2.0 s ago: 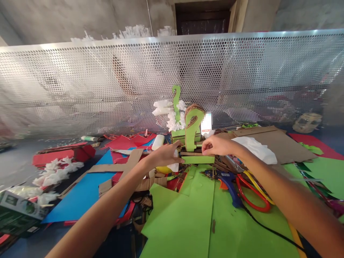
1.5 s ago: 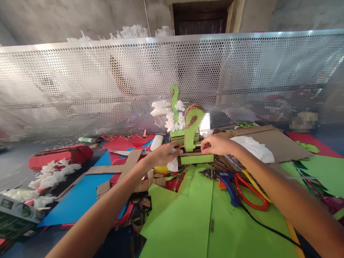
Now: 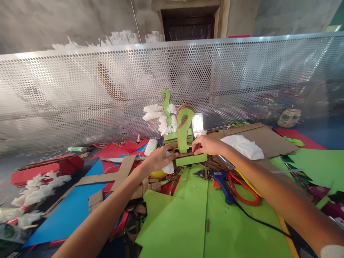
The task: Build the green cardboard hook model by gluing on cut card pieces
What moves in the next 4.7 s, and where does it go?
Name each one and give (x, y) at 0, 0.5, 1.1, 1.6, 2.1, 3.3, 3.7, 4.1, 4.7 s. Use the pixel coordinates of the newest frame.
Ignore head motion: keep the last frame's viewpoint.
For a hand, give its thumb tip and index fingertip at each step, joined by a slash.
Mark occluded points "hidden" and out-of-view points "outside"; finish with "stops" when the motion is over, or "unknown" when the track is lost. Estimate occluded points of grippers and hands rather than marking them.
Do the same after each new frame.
narrow brown cardboard strip: (187, 154) (189, 153) (189, 153) (195, 193) (190, 194) stops
blue hot glue gun: (220, 182) (220, 182) (220, 182) (220, 182) (221, 181) (217, 189) (214, 188) (214, 184) (214, 184)
left hand: (177, 153)/(175, 149) (177, 153)/(175, 150) (179, 159)/(174, 149) (178, 160)/(174, 148) (181, 160)/(174, 147) stops
right hand: (195, 154)/(194, 153) (204, 150)/(203, 152) (204, 150)/(202, 153) (215, 180)/(215, 183) (221, 189)/(239, 190) (221, 201)/(225, 192) (215, 202)/(227, 192) (215, 196)/(228, 193) (223, 168)/(221, 163)

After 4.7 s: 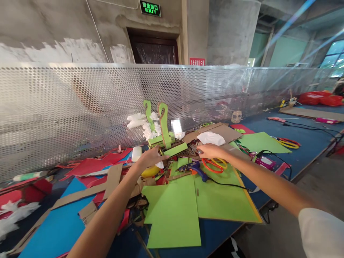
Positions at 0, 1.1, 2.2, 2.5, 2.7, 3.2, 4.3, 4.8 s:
blue hot glue gun: (196, 168) (195, 169) (184, 145) stops
red and yellow scissors: (212, 162) (215, 136) stops
right hand: (201, 155)/(199, 153) (197, 175)/(193, 162) (183, 150)/(182, 152) (178, 149)/(182, 151) (178, 148)/(184, 151) (178, 148)/(183, 149) stops

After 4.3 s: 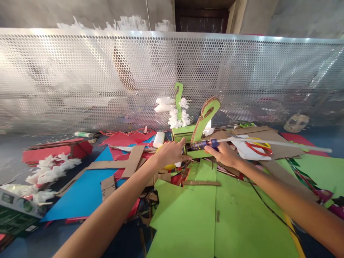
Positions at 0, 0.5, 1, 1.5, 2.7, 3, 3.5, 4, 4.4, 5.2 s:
blue hot glue gun: (210, 144) (210, 146) (209, 147) (237, 140) (237, 141) (239, 140) (239, 139) (238, 140) (238, 140) (241, 142)
right hand: (205, 147)/(212, 153) (204, 148)/(209, 150) (203, 149)/(210, 151) (230, 143)/(237, 150) (232, 141)/(244, 149) (234, 142)/(246, 150) (235, 141)/(243, 149) (233, 141)/(243, 149) (233, 141)/(244, 150) (234, 143)/(241, 153)

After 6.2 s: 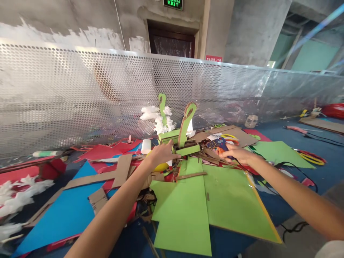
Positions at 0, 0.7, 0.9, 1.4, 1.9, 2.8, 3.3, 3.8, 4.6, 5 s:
narrow brown cardboard strip: (191, 176) (191, 176) (191, 176) (191, 176) (191, 176) (186, 163) (184, 145) stops
blue hot glue gun: (216, 153) (212, 181) stops

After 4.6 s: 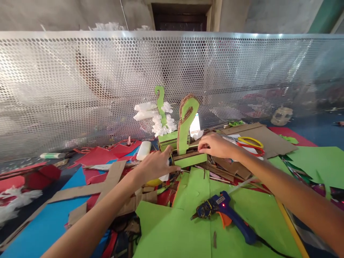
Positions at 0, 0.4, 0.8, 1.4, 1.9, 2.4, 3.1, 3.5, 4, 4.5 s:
green cardboard hook model: (184, 142) (186, 143) (185, 143) (182, 144) (186, 143) (188, 142) (187, 140) (175, 138) (178, 142) (168, 137)
small white tissue: (164, 176) (164, 177) (164, 177) (164, 177) (164, 177) (164, 177) (164, 175) (158, 167) (152, 174) (169, 208)
left hand: (179, 167)/(170, 152) (179, 167)/(170, 152) (179, 168)/(171, 150) (179, 167)/(171, 152) (179, 167)/(171, 152) (179, 167)/(170, 152) (179, 166)/(169, 150) (174, 156)/(168, 152) (169, 159)/(164, 156) (188, 198)/(185, 193)
right hand: (200, 150)/(200, 152) (200, 152)/(200, 154) (198, 151)/(197, 152) (192, 164)/(176, 161) (200, 147)/(195, 152) (203, 151)/(206, 149) (201, 148)/(204, 145) (198, 153)/(195, 137) (201, 159)/(200, 152) (196, 184)/(197, 171)

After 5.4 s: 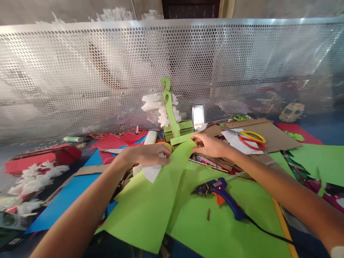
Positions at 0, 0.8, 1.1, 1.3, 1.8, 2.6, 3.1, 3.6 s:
green cardboard hook model: (176, 129) (176, 129) (176, 129) (176, 129) (176, 129) (182, 133) (184, 140) (182, 136)
notched green card sheet: (153, 197) (201, 151) (219, 156) (219, 153) (227, 160) (230, 165) (227, 168) (224, 166)
small white tissue: (152, 171) (142, 141) (158, 153) (165, 156) (156, 150) (164, 161) (168, 163) (169, 159)
left hand: (171, 161)/(162, 164) (158, 119)/(159, 126) (174, 146)/(164, 150) (180, 147)/(166, 150) (167, 136)/(164, 142) (177, 153)/(172, 140) (179, 159)/(175, 143) (177, 155)/(176, 143)
right hand: (192, 150)/(189, 143) (208, 137)/(198, 132) (220, 141)/(213, 136) (212, 140)/(207, 133) (201, 136)/(197, 133) (200, 149)/(196, 132) (197, 154)/(196, 132) (194, 152)/(195, 130)

